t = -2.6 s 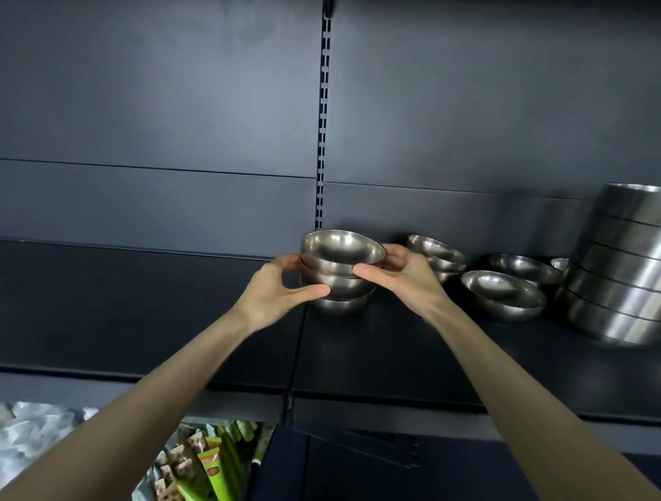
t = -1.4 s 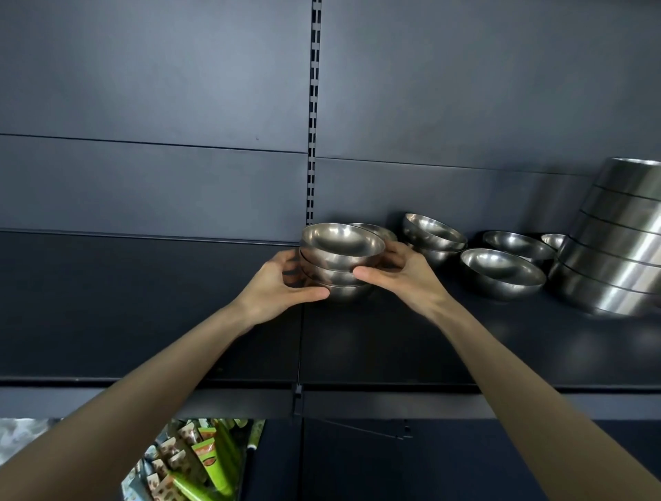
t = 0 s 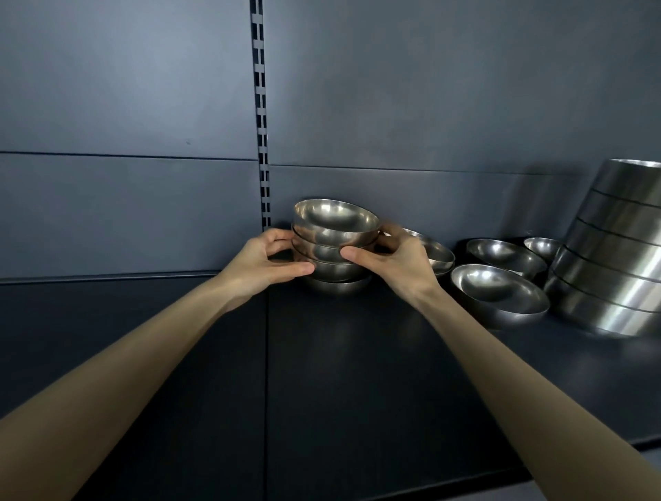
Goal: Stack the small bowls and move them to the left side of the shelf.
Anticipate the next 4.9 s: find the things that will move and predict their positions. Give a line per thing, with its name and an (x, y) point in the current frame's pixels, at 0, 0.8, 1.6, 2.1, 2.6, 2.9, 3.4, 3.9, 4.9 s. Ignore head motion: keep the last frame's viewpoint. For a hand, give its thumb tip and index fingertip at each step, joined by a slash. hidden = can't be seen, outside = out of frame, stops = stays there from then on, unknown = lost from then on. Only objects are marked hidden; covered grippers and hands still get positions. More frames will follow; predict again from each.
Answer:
stack of small steel bowls: (334, 240) (331, 268) (338, 273) (337, 274) (459, 261) (549, 262) (530, 267) (533, 285) (527, 297)
left hand: (312, 269)/(305, 237) (308, 297)/(298, 258) (314, 305)/(304, 267) (319, 321)/(304, 270) (446, 314)/(418, 256) (516, 307)/(498, 261) (506, 306)/(492, 273) (514, 322)/(506, 284) (507, 342)/(473, 289)
right hand: (341, 252)/(354, 233) (343, 282)/(358, 254) (353, 286)/(377, 237) (352, 298)/(369, 256) (484, 287)/(491, 242) (599, 290)/(577, 239) (552, 286)/(559, 243) (552, 299)/(557, 261) (591, 323)/(543, 256)

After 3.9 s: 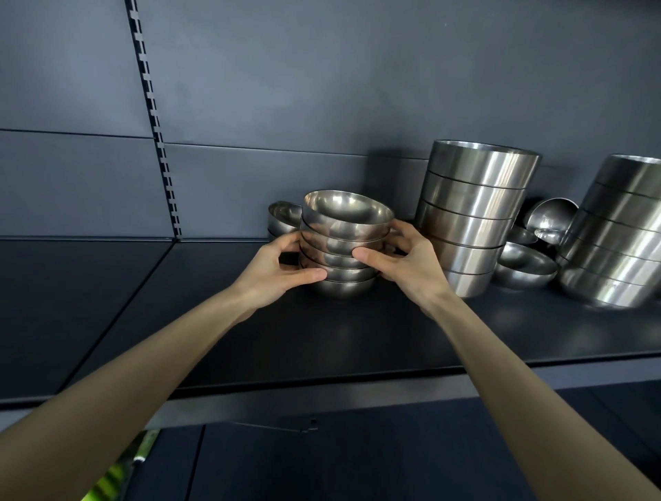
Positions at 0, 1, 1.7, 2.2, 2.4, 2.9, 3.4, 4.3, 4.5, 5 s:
stack of small steel bowls: (344, 243) (336, 252) (339, 214) (316, 166) (307, 171) (302, 193) (302, 196) stops
left hand: (325, 273)/(322, 241) (315, 288)/(303, 247) (320, 265)/(307, 223) (301, 203)/(292, 173) (294, 205)/(284, 175) (292, 218)/(285, 191) (290, 223)/(286, 195) (289, 234)/(281, 195) (289, 232)/(283, 197) (292, 228)/(285, 195)
right hand: (351, 253)/(374, 224) (350, 266)/(369, 222) (356, 238)/(370, 201) (330, 181)/(345, 156) (319, 187)/(332, 164) (315, 202)/(327, 182) (314, 203)/(327, 180) (319, 218)/(332, 183) (318, 217)/(332, 182) (315, 213)/(330, 179)

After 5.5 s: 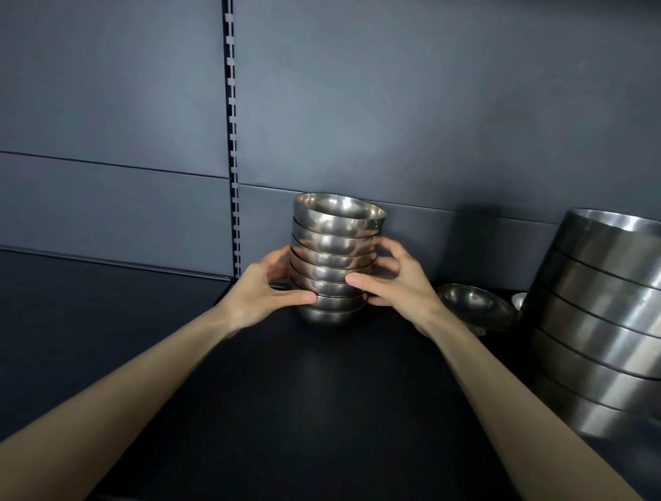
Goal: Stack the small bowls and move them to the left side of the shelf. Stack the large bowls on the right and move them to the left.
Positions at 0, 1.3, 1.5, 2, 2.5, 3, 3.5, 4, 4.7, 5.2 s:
stack of small steel bowls: (334, 258) (269, 246) stops
stack of large steel bowls: (601, 320) (601, 320) (601, 320) (601, 320) (601, 320) (601, 320) (598, 322) (581, 314) (567, 305) (379, 295)
left hand: (314, 300)/(311, 258) (247, 282)/(244, 237) (245, 281)/(245, 244) (243, 265)/(246, 211) outside/(565, 421) outside/(647, 370) outside/(545, 301) outside/(522, 304) (650, 409)/(515, 312) (385, 379)/(332, 292)
right hand: (347, 279)/(367, 236) (278, 263)/(302, 225) (275, 264)/(302, 226) (358, 272)/(379, 212) outside outside outside outside/(638, 278) outside/(660, 287) (413, 329)/(424, 267)

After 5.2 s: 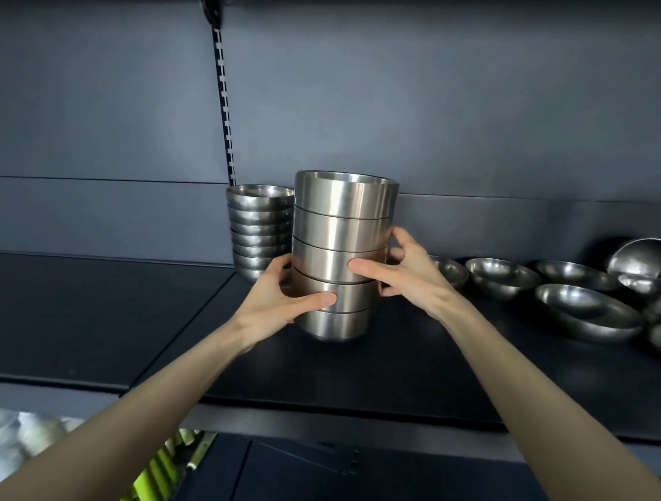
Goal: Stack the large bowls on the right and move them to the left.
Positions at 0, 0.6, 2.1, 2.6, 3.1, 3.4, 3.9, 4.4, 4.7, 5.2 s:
stack of large steel bowls: (341, 255) (334, 240) (331, 226) stops
stack of large steel bowls: (655, 320) (655, 320) (655, 320) (655, 320) (655, 320) (655, 320) outside outside outside outside
left hand: (334, 298)/(305, 254) (320, 271)/(304, 238) (320, 263)/(303, 244) (386, 266)/(380, 231) (616, 331)/(589, 274) outside outside outside outside outside
right hand: (350, 263)/(368, 229) (332, 242)/(354, 213) (354, 245)/(375, 219) (455, 263)/(471, 225) outside outside outside outside outside outside

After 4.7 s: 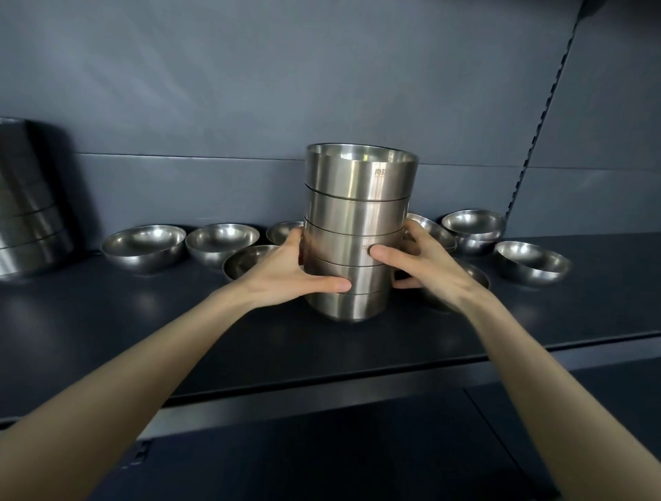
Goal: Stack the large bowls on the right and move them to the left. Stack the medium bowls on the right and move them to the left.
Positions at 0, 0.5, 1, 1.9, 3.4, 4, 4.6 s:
stack of large steel bowls: (355, 232) (361, 232) (356, 222) outside outside outside outside
left hand: (351, 287)/(322, 233) (357, 289)/(328, 236) (349, 296)/(318, 238) outside outside outside outside
right hand: (374, 251)/(378, 217) (378, 253)/(384, 217) (384, 249)/(385, 208) outside outside outside outside/(31, 232)

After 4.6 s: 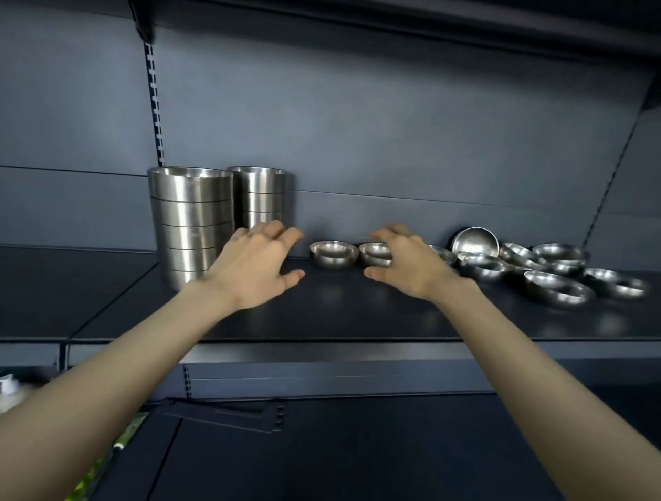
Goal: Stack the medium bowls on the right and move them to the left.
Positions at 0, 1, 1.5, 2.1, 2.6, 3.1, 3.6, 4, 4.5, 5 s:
medium steel bowl: (334, 254) (334, 254) (335, 252) (379, 229) (390, 241) (384, 244) (380, 245) (379, 244) (382, 237) (430, 226)
left hand: (306, 266)/(302, 226) (338, 264)/(317, 229) (338, 268)/(305, 241) (379, 243)/(362, 220) (384, 256)/(372, 237) (380, 260)/(367, 241) (370, 263)/(366, 245) (370, 264)/(364, 244) (376, 256)/(365, 236) (420, 246)/(408, 229)
right hand: (364, 269)/(370, 233) (362, 254)/(363, 228) (350, 261)/(344, 238) (395, 242)/(392, 218) (409, 250)/(404, 233) (397, 257)/(403, 241) (397, 254)/(397, 244) (397, 255)/(397, 246) (397, 251)/(395, 240) (450, 242)/(445, 228)

